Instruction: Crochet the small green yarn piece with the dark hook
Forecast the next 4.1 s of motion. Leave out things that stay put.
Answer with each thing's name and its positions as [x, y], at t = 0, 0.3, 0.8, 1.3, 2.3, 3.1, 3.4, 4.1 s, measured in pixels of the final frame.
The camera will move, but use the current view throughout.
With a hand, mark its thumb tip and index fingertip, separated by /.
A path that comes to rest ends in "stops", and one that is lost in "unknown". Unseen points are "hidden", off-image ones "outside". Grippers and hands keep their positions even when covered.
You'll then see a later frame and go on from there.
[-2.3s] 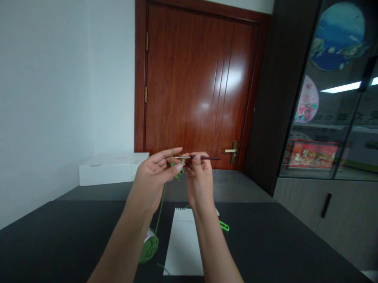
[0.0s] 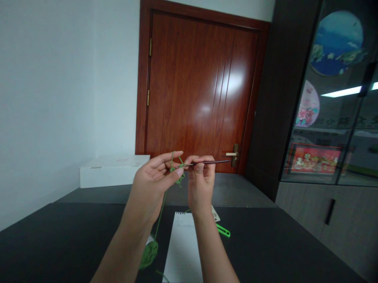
dark crochet hook: [207, 163] [204, 160] [200, 162] [200, 169] [202, 176] [196, 194] [210, 169] [199, 162]
left hand: [186, 171]/[181, 154] [189, 170]/[182, 153] [192, 170]/[185, 151] [186, 168]/[175, 144] [189, 170]/[174, 142] [185, 169]/[168, 143] [185, 168]/[170, 138] [185, 169]/[181, 147]
right hand: [201, 161]/[198, 164] [203, 160]/[197, 164] [203, 160]/[197, 164] [191, 167]/[194, 169] [189, 169]/[192, 173] [184, 175]/[183, 175] [198, 165]/[198, 167] [197, 157]/[195, 168]

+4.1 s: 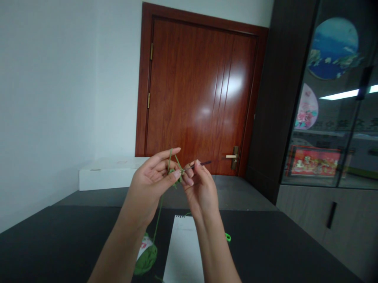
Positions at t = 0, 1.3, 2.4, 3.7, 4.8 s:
dark crochet hook: [197, 165] [205, 166] [199, 165] [207, 166] [199, 167]
small green crocheted piece: [177, 177] [173, 178] [178, 183] [175, 196] [178, 187]
left hand: [184, 171]/[180, 150] [183, 176]/[181, 146] [187, 176]/[176, 145] [183, 188]/[187, 151] [187, 181]/[189, 155]
right hand: [196, 159]/[194, 170] [199, 160]/[203, 170] [199, 159]/[195, 168] [207, 161]/[203, 170] [196, 159]/[196, 173]

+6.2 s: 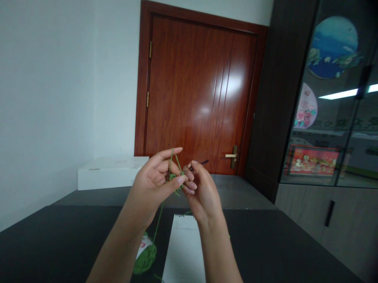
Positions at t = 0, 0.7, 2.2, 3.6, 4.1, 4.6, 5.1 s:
dark crochet hook: [195, 167] [202, 163] [203, 164] [199, 184] [190, 198] [212, 163] [198, 193]
small green crocheted piece: [177, 182] [182, 177] [187, 178] [175, 173] [180, 173] [181, 176] [181, 172]
left hand: [189, 176]/[183, 149] [187, 173]/[174, 142] [190, 177]/[178, 148] [184, 174]/[173, 153] [184, 172]/[172, 150] [187, 175]/[178, 149] [187, 171]/[176, 146]
right hand: [191, 160]/[190, 170] [197, 160]/[194, 165] [203, 160]/[198, 164] [184, 178]/[180, 179] [183, 177]/[183, 179] [207, 160]/[202, 168] [186, 172]/[188, 176]

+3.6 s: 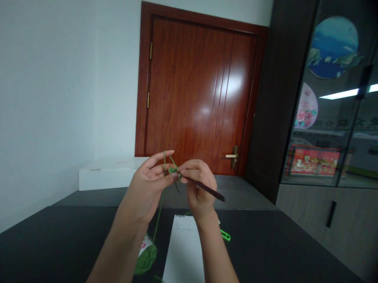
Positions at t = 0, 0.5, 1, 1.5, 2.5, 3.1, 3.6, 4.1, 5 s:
dark crochet hook: [198, 183] [189, 198] [211, 162] [197, 193] [206, 192] [215, 175] [208, 165] [204, 189] [203, 163]
small green crocheted piece: [175, 173] [180, 173] [181, 175] [181, 171] [187, 178] [185, 182] [184, 181] [183, 174] [185, 177]
left hand: [183, 174]/[172, 152] [183, 172]/[172, 150] [186, 175]/[178, 149] [186, 170]/[175, 146] [189, 176]/[185, 148] [186, 179]/[192, 155] [186, 176]/[188, 153] [189, 172]/[179, 147] [188, 173]/[182, 148]
right hand: [183, 177]/[179, 178] [182, 176]/[182, 178] [206, 159]/[202, 168] [185, 172]/[188, 176] [193, 177]/[193, 180] [206, 173]/[204, 175] [208, 160]/[205, 171] [191, 171]/[192, 175] [198, 156]/[197, 172]

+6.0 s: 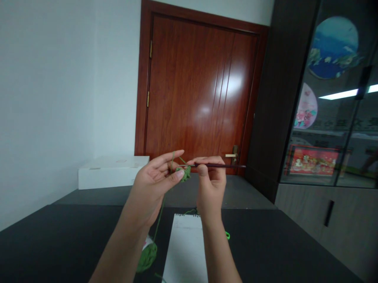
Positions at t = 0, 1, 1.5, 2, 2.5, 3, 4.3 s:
dark crochet hook: [213, 165] [212, 160] [216, 160] [212, 183] [192, 201] [215, 175] [213, 176]
left hand: [189, 173]/[183, 153] [188, 172]/[184, 155] [186, 171]/[183, 156] [186, 173]/[179, 153] [186, 171]/[181, 154] [186, 171]/[182, 151] [187, 175]/[192, 158]
right hand: [200, 164]/[200, 166] [207, 159]/[204, 162] [209, 160]/[207, 163] [190, 178]/[187, 176] [185, 175]/[185, 179] [201, 171]/[196, 173] [205, 172]/[202, 176]

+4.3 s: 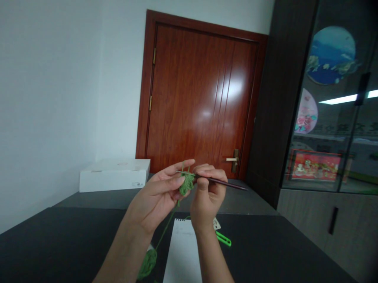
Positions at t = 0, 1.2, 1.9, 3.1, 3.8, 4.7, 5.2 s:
dark crochet hook: [213, 180] [211, 179] [201, 172] [199, 171] [198, 170] [210, 170] [204, 171]
small green crocheted piece: [187, 184] [181, 185] [178, 189] [181, 185] [183, 183] [181, 192] [184, 190]
left hand: [188, 179]/[193, 162] [181, 185]/[174, 174] [181, 186]/[169, 179] [187, 183]/[167, 178] [190, 185]/[168, 176] [181, 191]/[171, 179] [189, 190]/[171, 175]
right hand: [205, 177]/[202, 180] [198, 176]/[197, 178] [199, 165]/[199, 177] [199, 163]/[199, 176] [191, 168]/[193, 170] [209, 166]/[206, 174] [200, 165]/[202, 179]

